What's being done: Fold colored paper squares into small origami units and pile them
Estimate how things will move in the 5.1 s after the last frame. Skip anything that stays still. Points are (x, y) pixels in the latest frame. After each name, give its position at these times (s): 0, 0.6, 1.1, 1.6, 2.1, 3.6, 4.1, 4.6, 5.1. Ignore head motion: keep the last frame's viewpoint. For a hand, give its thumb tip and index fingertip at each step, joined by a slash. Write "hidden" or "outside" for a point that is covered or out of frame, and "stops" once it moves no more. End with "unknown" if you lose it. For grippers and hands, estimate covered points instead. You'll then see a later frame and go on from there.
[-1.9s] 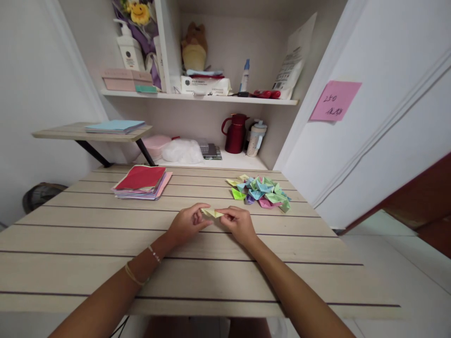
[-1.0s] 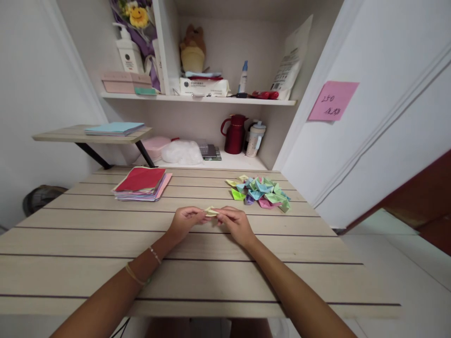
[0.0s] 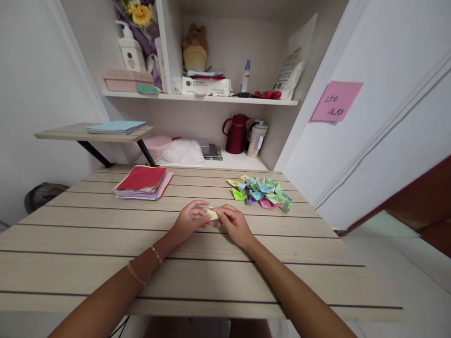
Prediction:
pale yellow origami paper: (212, 214) (211, 222) (212, 213) (214, 218) (212, 225) (213, 222) (212, 221) stops
left hand: (211, 218)/(209, 207) (209, 217)/(210, 217) (208, 214)/(206, 214) (210, 216)/(208, 217) (210, 218)/(211, 216) (212, 227)/(211, 223) (212, 225)/(211, 221) (211, 222)/(211, 218) (210, 221)/(215, 217)
right hand: (219, 214)/(211, 215) (218, 216)/(214, 213) (219, 215)/(218, 204) (218, 219)/(216, 214) (221, 224)/(212, 220) (214, 225)/(210, 218) (213, 223)/(211, 221) (217, 220)/(215, 219) (213, 221)/(212, 221)

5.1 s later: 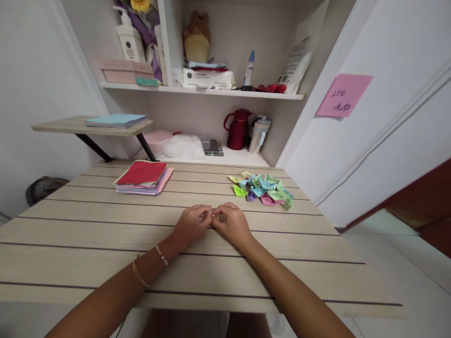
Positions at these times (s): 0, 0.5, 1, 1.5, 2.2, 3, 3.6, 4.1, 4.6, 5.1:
pale yellow origami paper: (212, 215) (211, 213) (213, 210) (212, 211) (212, 205) (214, 201) (241, 184) (240, 194) (240, 192) (244, 193)
red paper square: (142, 172) (142, 172) (142, 172) (142, 172) (142, 172) (142, 172) (142, 172) (142, 171) (150, 171) (182, 170)
left hand: (211, 217)/(216, 213) (209, 209)/(213, 207) (209, 205)/(210, 203) (208, 205)/(208, 204) (203, 200)/(202, 198) (205, 203)/(204, 197) (158, 187)/(157, 179) (152, 185)/(150, 183) (147, 180)/(143, 180) (172, 187)/(171, 186)
right hand: (214, 217)/(212, 217) (218, 215)/(215, 216) (217, 212)/(210, 210) (217, 211)/(215, 203) (221, 210)/(217, 203) (224, 204)/(221, 201) (249, 191)/(250, 186) (246, 195)/(248, 189) (243, 197)/(243, 191) (225, 209)/(232, 186)

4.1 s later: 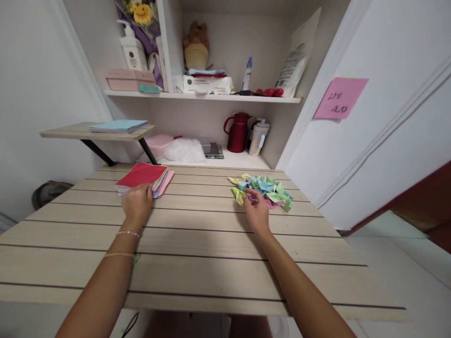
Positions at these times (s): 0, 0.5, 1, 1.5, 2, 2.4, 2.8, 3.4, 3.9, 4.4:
red paper square: (143, 175) (151, 174) (182, 173) (217, 201) (214, 202) (216, 198) (215, 203) (214, 209) (216, 201) (217, 201)
left hand: (153, 188)/(152, 186) (149, 183)/(144, 183) (172, 189)/(172, 189) (196, 218)/(194, 209) (199, 212)/(203, 199) (202, 210)/(202, 207) (208, 214)/(200, 194) (206, 209)/(206, 208) (207, 211)/(207, 210) (210, 219)/(209, 215)
right hand: (246, 197)/(248, 190) (242, 198)/(242, 193) (224, 211)/(231, 188) (228, 213)/(225, 195) (232, 211)/(225, 197) (227, 209)/(224, 207) (228, 203)/(236, 189) (221, 214)/(233, 188) (220, 214)/(221, 214) (224, 207)/(230, 195)

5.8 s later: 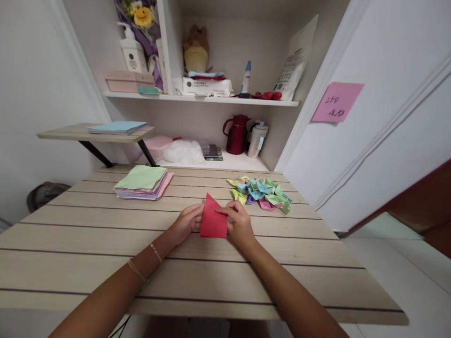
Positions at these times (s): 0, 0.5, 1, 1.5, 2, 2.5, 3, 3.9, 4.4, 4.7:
red paper square: (214, 219) (207, 214) (217, 202) (210, 214) (209, 214) (212, 225) (213, 223) (213, 222) (212, 219) (212, 218)
left hand: (204, 207)/(211, 208) (204, 210)/(206, 201) (205, 216)/(204, 215) (206, 216)/(207, 209) (206, 216)/(206, 215) (213, 237)/(209, 225) (212, 234)/(209, 222) (211, 229)/(210, 218) (209, 219)/(211, 207) (210, 217)/(217, 210)
right hand: (224, 216)/(216, 211) (216, 228)/(212, 216) (221, 217)/(223, 215) (217, 221)/(216, 215) (218, 218)/(216, 219) (212, 228)/(215, 224) (213, 226)/(216, 222) (215, 224)/(217, 219) (218, 219)/(217, 211) (217, 218)/(216, 206)

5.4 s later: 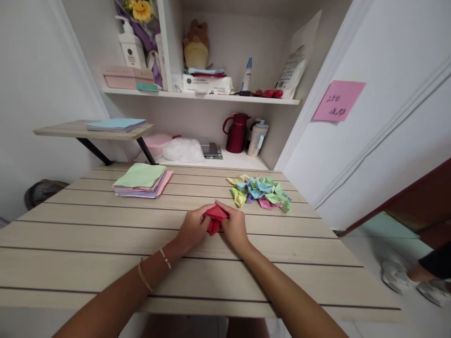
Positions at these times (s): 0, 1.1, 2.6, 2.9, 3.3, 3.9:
red paper square: (215, 218) (213, 214) (215, 215) (214, 217) (214, 221) (212, 201)
left hand: (208, 216)/(217, 205) (210, 219)/(209, 208) (214, 232)/(213, 208) (208, 212)/(207, 204) (210, 217)/(210, 214) (206, 209)/(207, 211)
right hand: (222, 217)/(215, 201) (221, 211)/(219, 207) (220, 212)/(222, 212) (218, 215)/(220, 215) (217, 216)/(218, 216) (219, 213)/(217, 205)

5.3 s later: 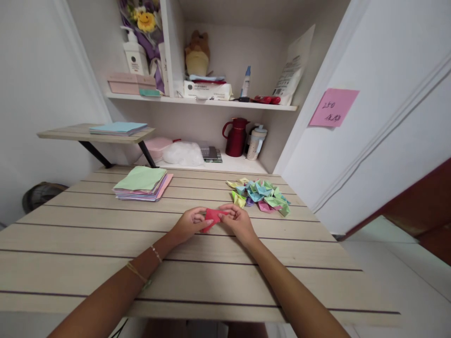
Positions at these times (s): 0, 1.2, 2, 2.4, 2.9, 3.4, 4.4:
right hand: (220, 217)/(220, 210) (220, 214)/(213, 212) (219, 218)/(215, 212) (219, 221)/(212, 213) (216, 229)/(208, 217) (217, 223)/(214, 217) (219, 217)/(215, 211)

